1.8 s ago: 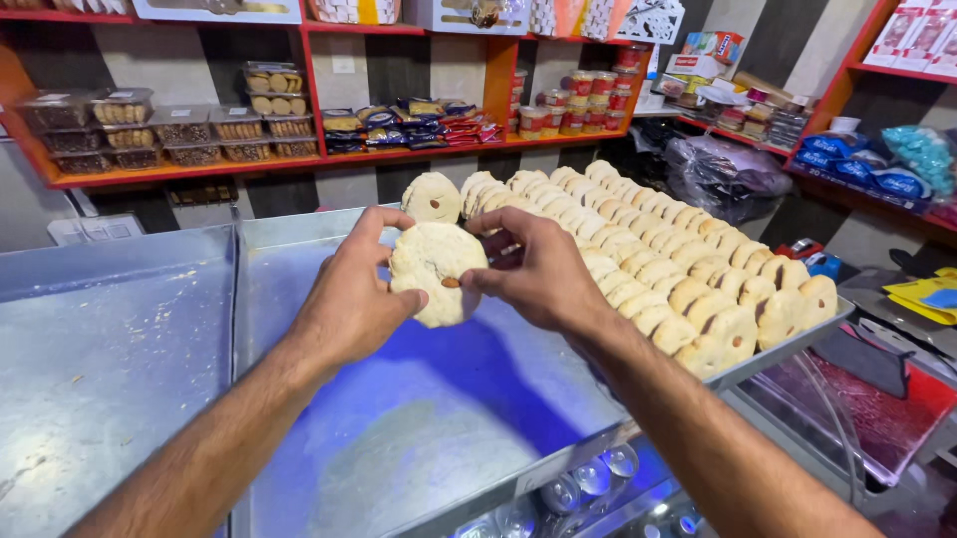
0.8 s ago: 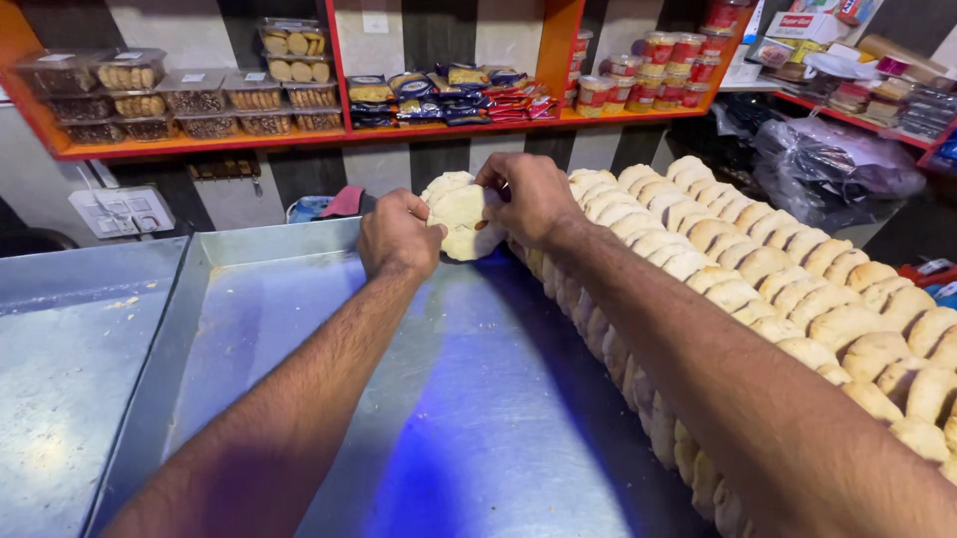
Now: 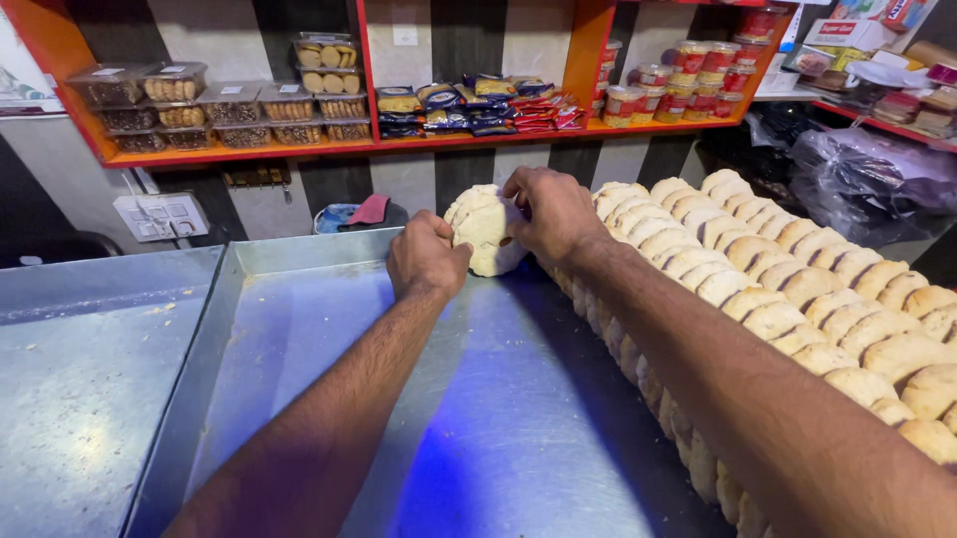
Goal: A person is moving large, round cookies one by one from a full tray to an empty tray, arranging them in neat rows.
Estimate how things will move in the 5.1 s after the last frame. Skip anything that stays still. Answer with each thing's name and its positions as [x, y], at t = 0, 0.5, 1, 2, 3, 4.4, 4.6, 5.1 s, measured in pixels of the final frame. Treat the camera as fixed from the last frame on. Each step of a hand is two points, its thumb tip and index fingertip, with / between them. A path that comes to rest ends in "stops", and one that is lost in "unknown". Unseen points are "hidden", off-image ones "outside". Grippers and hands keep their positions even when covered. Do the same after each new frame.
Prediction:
left hand: [465, 247]/[452, 238] [464, 241]/[441, 225] [445, 252]/[441, 221] [416, 263]/[427, 255] outside unknown
right hand: [508, 228]/[505, 199] [514, 230]/[511, 196] [517, 228]/[515, 196] [536, 238]/[522, 220] outside unknown

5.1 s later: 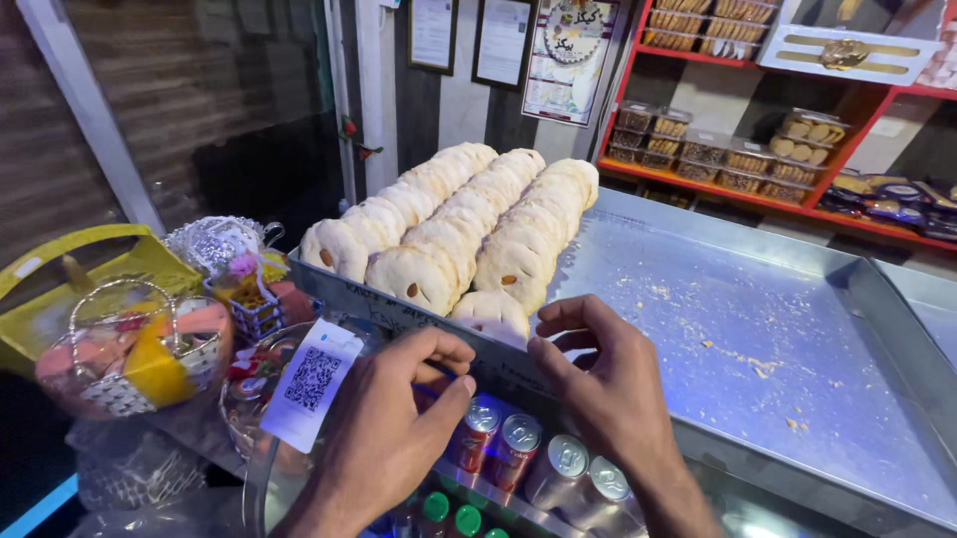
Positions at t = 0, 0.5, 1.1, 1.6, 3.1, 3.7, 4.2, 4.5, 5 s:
round almond-topped cookie: [490, 317] [490, 317] [509, 310] [510, 310] [549, 298] [560, 297] [558, 300] [554, 298] [555, 293]
left hand: [467, 382]/[474, 364] [488, 305]/[499, 290] [494, 312]/[509, 286] [500, 316]/[511, 285] [547, 289]/[534, 263] [554, 316]/[535, 260] [541, 306]/[540, 265] [543, 298]/[543, 257] [542, 301]/[533, 254]
right hand: [538, 345]/[541, 332] [526, 321]/[547, 316] [515, 330]/[538, 336] [514, 327]/[534, 332] [560, 304]/[582, 292] [564, 304]/[605, 277] [569, 303]/[597, 282] [562, 308]/[594, 276] [572, 302]/[597, 274]

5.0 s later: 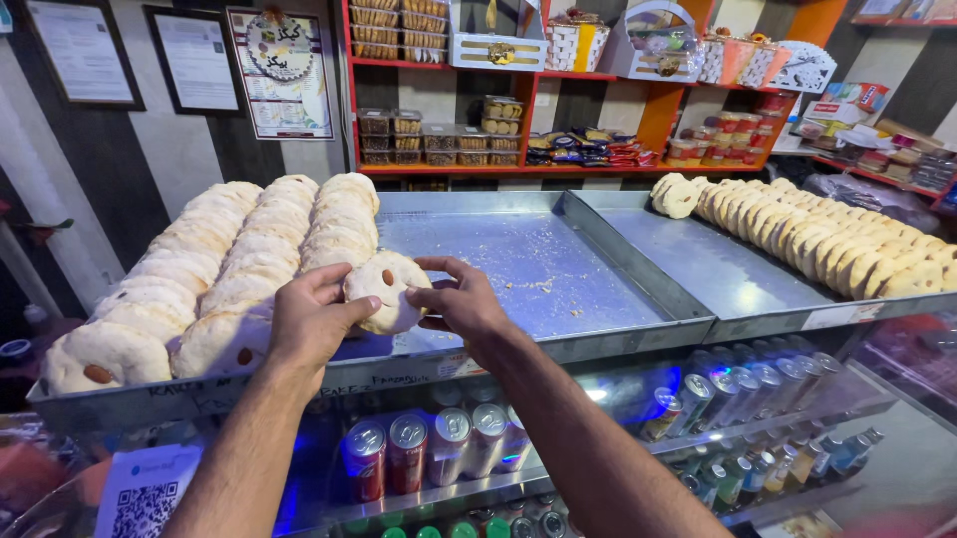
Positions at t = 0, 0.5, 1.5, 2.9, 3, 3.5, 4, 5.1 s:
round almond-topped cookie: [387, 291] [406, 298] [596, 420] [785, 266] [794, 251] [763, 202] [694, 216] [682, 202]
left hand: [379, 304]/[350, 267] [398, 312]/[372, 264] [598, 462]/[549, 371] [777, 281]/[769, 240] [786, 267]/[777, 227] [758, 215]/[742, 183] [689, 229]/[672, 216] [675, 215]/[662, 213]
right hand: [406, 293]/[414, 263] [427, 306]/[436, 261] [658, 434]/[645, 380] [808, 280]/[814, 248] [814, 265]/[819, 234] [777, 215]/[775, 187] [711, 215]/[703, 200] [695, 190]/[692, 183]

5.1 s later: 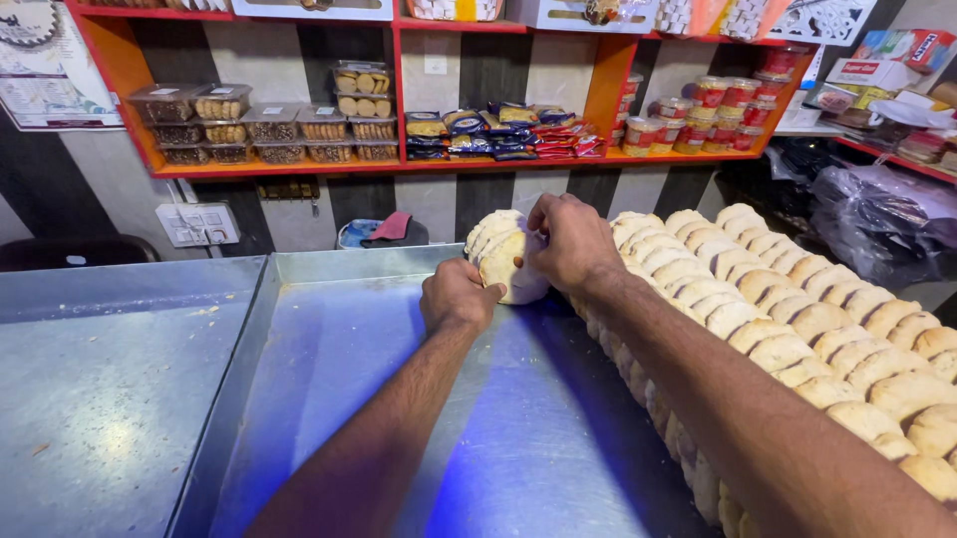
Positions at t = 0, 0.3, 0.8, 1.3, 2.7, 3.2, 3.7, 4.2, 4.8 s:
left hand: [502, 292]/[485, 283] [507, 281]/[465, 260] [479, 271]/[474, 240] [458, 285]/[459, 266] outside unknown
right hand: [536, 247]/[532, 232] [541, 246]/[540, 230] [549, 257]/[543, 228] [544, 251]/[549, 222] unknown

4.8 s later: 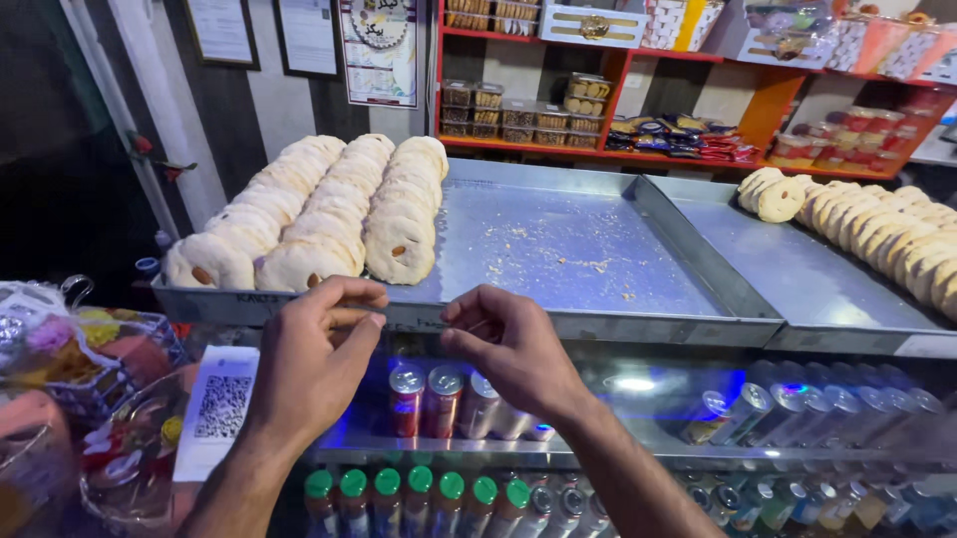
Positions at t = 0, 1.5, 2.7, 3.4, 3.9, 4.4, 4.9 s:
round almond-topped cookie: [399, 250] [408, 255] [436, 231] [448, 240] stops
left hand: [377, 316]/[388, 300] [386, 228]/[398, 222] [428, 220]/[411, 204] [442, 240]/[416, 220] [451, 243]/[423, 221] [443, 240]/[419, 213] [438, 237]/[420, 206]
right hand: [442, 337]/[445, 326] [422, 266]/[432, 262] [455, 223]/[461, 225] [456, 224]/[474, 216] [461, 233]/[473, 204] [459, 235]/[478, 215] [461, 234]/[477, 211]

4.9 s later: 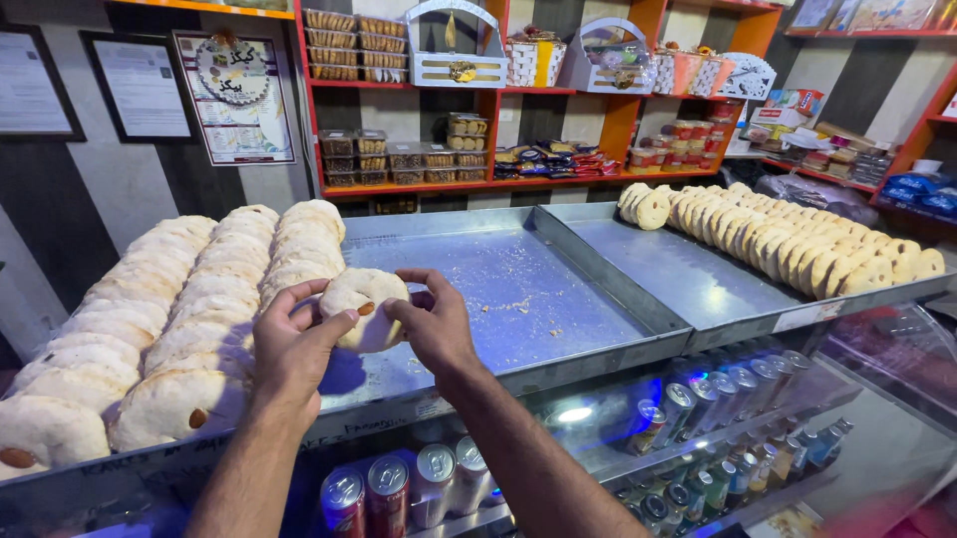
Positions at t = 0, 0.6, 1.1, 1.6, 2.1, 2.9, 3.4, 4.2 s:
round almond-topped cookie: [365, 308] [371, 311] [397, 365] [530, 450] [676, 449] [828, 350] [773, 234] [671, 202]
left hand: [359, 314]/[331, 282] [364, 317]/[337, 277] [386, 364]/[366, 311] [525, 502]/[470, 422] [644, 469]/[596, 417] [816, 378]/[788, 314] [765, 249]/[755, 210] [668, 211]/[652, 190]
right hand: [384, 305]/[395, 275] [395, 308]/[406, 277] [422, 369]/[414, 317] [573, 455]/[563, 394] [733, 458]/[720, 424] [859, 367]/[860, 323] [789, 249]/[790, 211] [686, 210]/[682, 182]

